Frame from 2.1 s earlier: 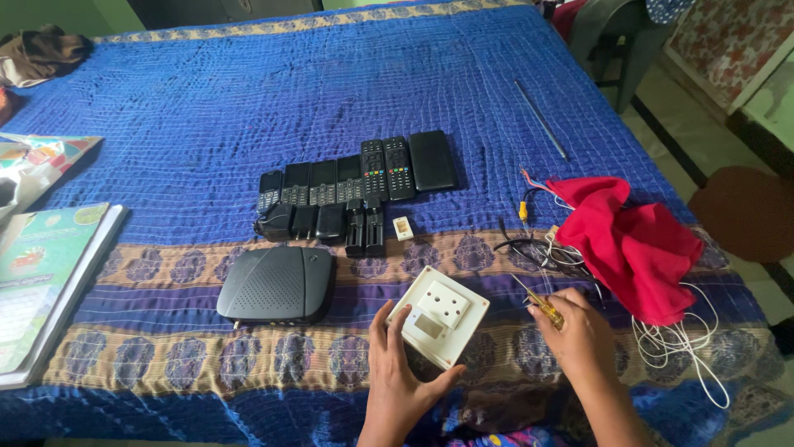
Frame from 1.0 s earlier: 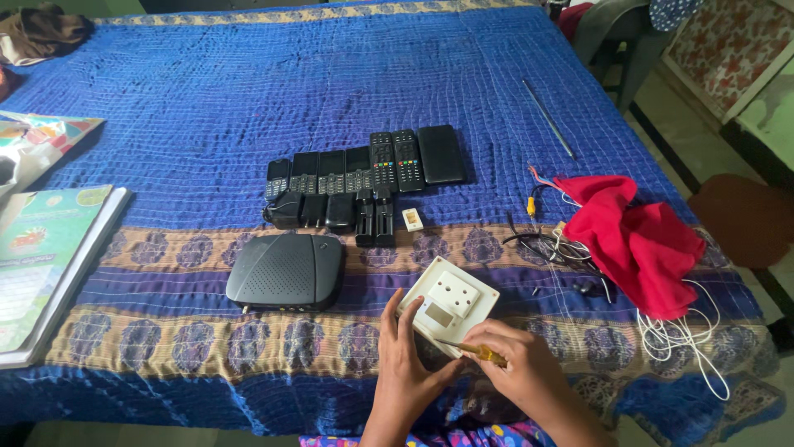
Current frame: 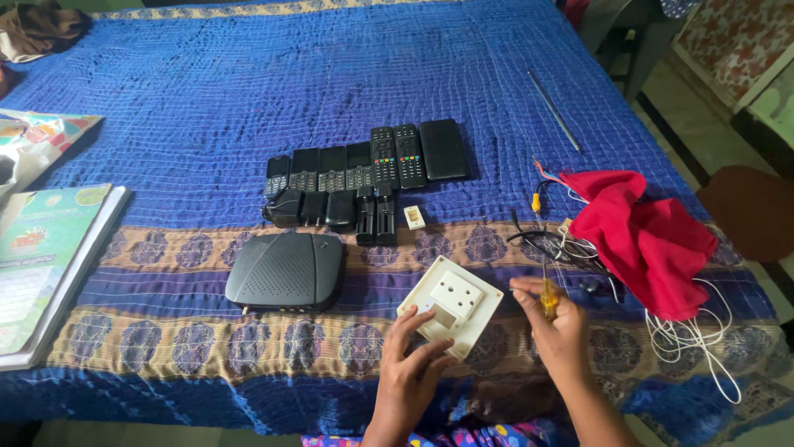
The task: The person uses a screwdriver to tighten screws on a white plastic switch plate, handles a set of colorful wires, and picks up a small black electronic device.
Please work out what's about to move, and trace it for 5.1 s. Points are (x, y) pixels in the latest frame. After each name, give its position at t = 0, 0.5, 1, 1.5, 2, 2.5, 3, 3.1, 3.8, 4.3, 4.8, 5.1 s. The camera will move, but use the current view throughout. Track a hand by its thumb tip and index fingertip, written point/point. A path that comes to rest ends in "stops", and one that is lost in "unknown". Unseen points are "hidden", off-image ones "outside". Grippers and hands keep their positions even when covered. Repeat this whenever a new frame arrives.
yellow-handled screwdriver: (547, 296) (525, 302) (524, 303) (501, 345) (468, 372) (478, 354) (478, 350) (477, 352) (480, 355) (479, 354) (477, 352) (512, 326)
left hand: (449, 361)/(446, 343) (449, 354)/(448, 342) (457, 360)/(452, 350) (450, 357)/(449, 350) (451, 359)/(433, 348) stops
right hand: (521, 295)/(516, 288) (505, 298)/(502, 293) (504, 301)/(500, 292) (481, 347)/(471, 334) (480, 371)/(459, 356) (460, 360)/(471, 344) (458, 352)/(472, 340) (456, 359)/(471, 343) (459, 357)/(465, 346) (462, 356)/(467, 345) (459, 354)/(471, 340) (508, 346)/(507, 305)

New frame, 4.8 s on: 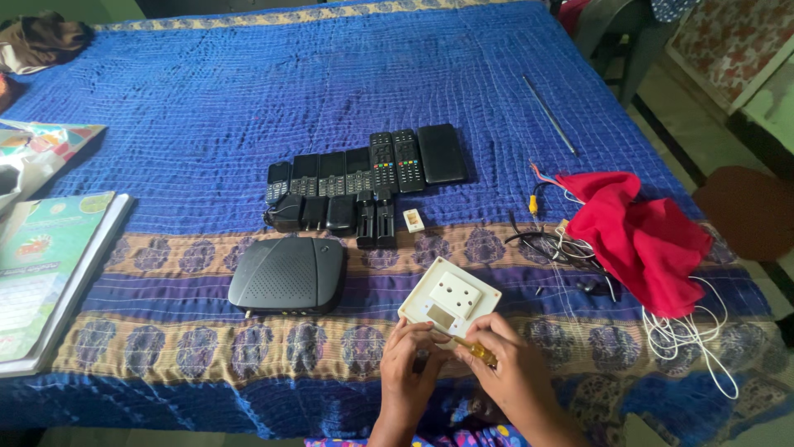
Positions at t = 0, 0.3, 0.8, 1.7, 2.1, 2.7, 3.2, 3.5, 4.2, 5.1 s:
yellow-handled screwdriver: (478, 350) (511, 323) (524, 359) hidden hidden (477, 338) (484, 330) (480, 346) (480, 352) hidden
left hand: (447, 352)/(434, 349) (450, 353)/(436, 348) (459, 360)/(447, 351) (456, 358)/(445, 345) (477, 352)/(461, 339) (469, 348)/(461, 332) (478, 358)/(468, 334) (469, 358)/(464, 339) (474, 362)/(470, 340) (472, 356)/(465, 330)
right hand: (459, 352)/(471, 339) (507, 343)/(505, 303) (529, 374)/(523, 350) (496, 350)/(478, 345) (471, 338)/(458, 336) (464, 349)/(456, 305) (473, 340)/(487, 322) (484, 357)/(478, 328) (487, 361)/(483, 350) (467, 356)/(468, 338)

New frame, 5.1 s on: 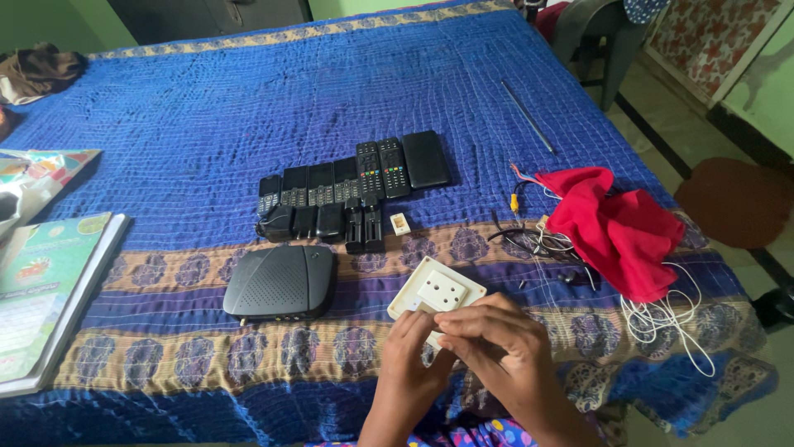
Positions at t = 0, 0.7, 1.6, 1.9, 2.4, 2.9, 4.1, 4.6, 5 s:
yellow-handled screwdriver: hidden (451, 333) (457, 331) (459, 331) hidden hidden (479, 333) (550, 343) (598, 320)
white plastic switch plate: (437, 302) (436, 302) (437, 300) (436, 299) (438, 297) (438, 300) (473, 425) hidden hidden
left hand: (452, 344)/(443, 318) (455, 345)/(445, 314) (454, 341)/(449, 312) (469, 343)/(457, 312) (460, 346)/(453, 313) (454, 349)/(451, 312) (480, 379)/(467, 323) (468, 426)/(457, 398) (470, 424)/(460, 399)
right hand: (443, 341)/(443, 324) (460, 339)/(453, 325) (457, 336)/(451, 325) (459, 326)/(468, 320) (457, 336)/(461, 325) (452, 345)/(450, 333) (492, 309)/(492, 301) (572, 316)/(573, 306) (635, 287)/(630, 279)

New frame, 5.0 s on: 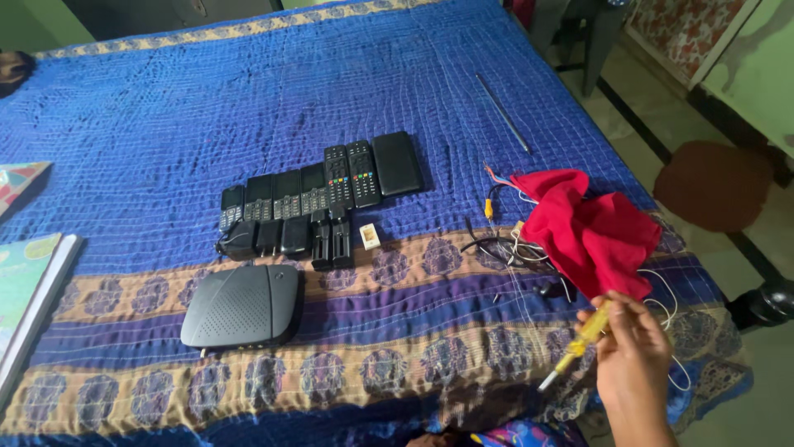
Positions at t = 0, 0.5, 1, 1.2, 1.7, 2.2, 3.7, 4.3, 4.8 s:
yellow-handled screwdriver: (578, 344) (563, 324) (568, 328) (569, 328) (571, 336) hidden (563, 319) (588, 241) (619, 146)
red cloth: (591, 235) (591, 235) (591, 235) (591, 235) (591, 235) (604, 237) (409, 317) (407, 346) (407, 346)
twisted pink and blue wires: (499, 179) (499, 179) (499, 179) (499, 179) (499, 179) (499, 179) (499, 179) (547, 199) (568, 99)
left hand: (451, 443)/(442, 417) (456, 420)/(450, 397) (477, 389)/(476, 367) (483, 380)/(485, 360) (511, 371)/(520, 361) (583, 231)/(598, 219) (478, 259)/(480, 246) (449, 238)/(457, 230) (443, 242)/(450, 232)
right hand: (616, 309)/(610, 300) (565, 283)/(558, 275) (564, 286)/(557, 278) (563, 287)/(556, 279) (561, 299)/(552, 293) (561, 302)/(554, 297) (554, 275)/(542, 271) (553, 209)/(561, 212) (582, 128)/(586, 123)

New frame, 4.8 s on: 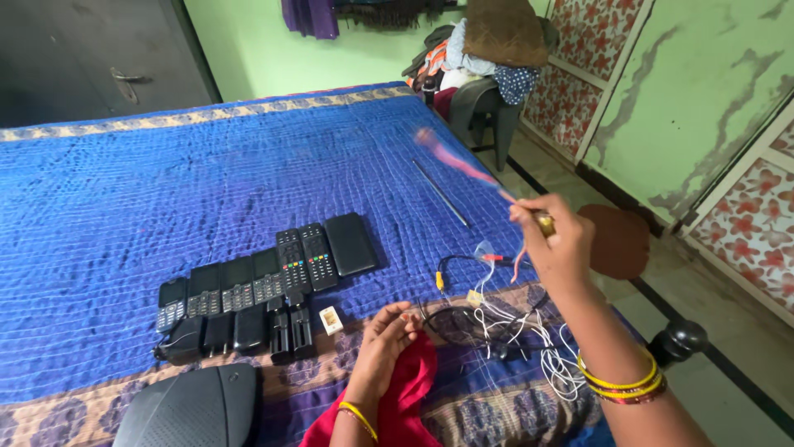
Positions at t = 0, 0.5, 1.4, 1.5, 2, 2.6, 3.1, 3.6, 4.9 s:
yellow-handled screwdriver: (543, 223) (433, 361) (454, 380) (455, 382) (466, 393) (467, 379) (467, 395) (501, 414) (403, 266)
twisted pink and blue wires: (500, 190) (399, 321) (406, 324) (408, 325) (407, 335) (402, 326) (408, 334) (410, 338) (390, 246)
left hand: (402, 316)/(408, 305) (400, 315)/(414, 306) (414, 329)/(399, 292) (417, 330)/(401, 292) (402, 317)/(397, 296) (394, 316)/(395, 301) (399, 315)/(402, 300) (387, 312)/(380, 298) (384, 308)/(391, 297)
right hand: (513, 210)/(516, 206) (417, 342)/(424, 345) (438, 370)/(443, 368) (439, 370)/(443, 368) (447, 383)/(446, 376) (444, 367)/(443, 369) (439, 389)/(431, 396) (486, 399)/(464, 350) (393, 267)/(388, 255)

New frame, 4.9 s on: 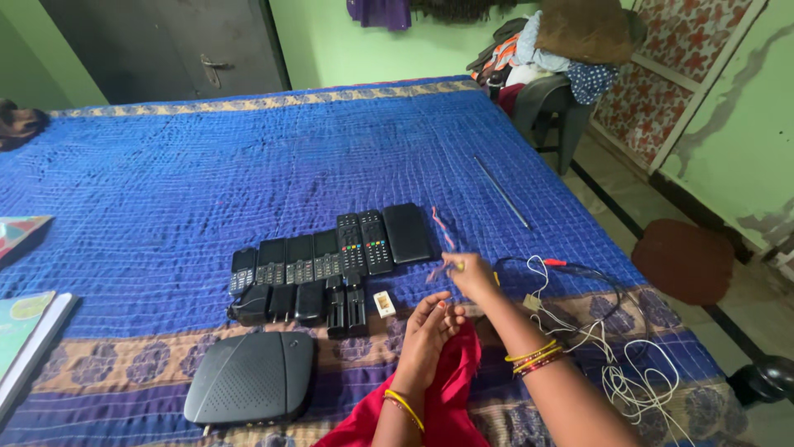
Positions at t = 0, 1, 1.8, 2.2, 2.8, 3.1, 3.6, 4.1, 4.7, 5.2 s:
yellow-handled screwdriver: (460, 266) hidden hidden hidden hidden (641, 334) (612, 388) (533, 325) hidden hidden
thin metal rod: (502, 192) (500, 186) (464, 229) (447, 238) (454, 245) stops
black cable with yellow and red plugs: (564, 303) (564, 303) (564, 303) (564, 303) (575, 307) (579, 305) (596, 308) stops
small black electronic device: (563, 362) (563, 362) (563, 362) (563, 362) (563, 362) (563, 362) (573, 365) (518, 318) (473, 294) (463, 309)
left hand: (442, 305)/(449, 295) (446, 297)/(452, 291) (448, 302)/(455, 294) (447, 307)/(455, 298) (451, 308)/(457, 298) (451, 304)/(457, 294) (449, 304)/(455, 293) (447, 310)/(451, 300) (453, 304)/(455, 293) (472, 316)/(463, 302)
right hand: (450, 266)/(445, 253) (522, 220)/(525, 218) (471, 261)/(477, 269) (453, 286)/(464, 280) (605, 307)/(601, 294) (622, 337)/(611, 323) (582, 373)/(578, 357) (511, 319)/(517, 304) (488, 293)/(472, 279) (474, 302)/(467, 299)

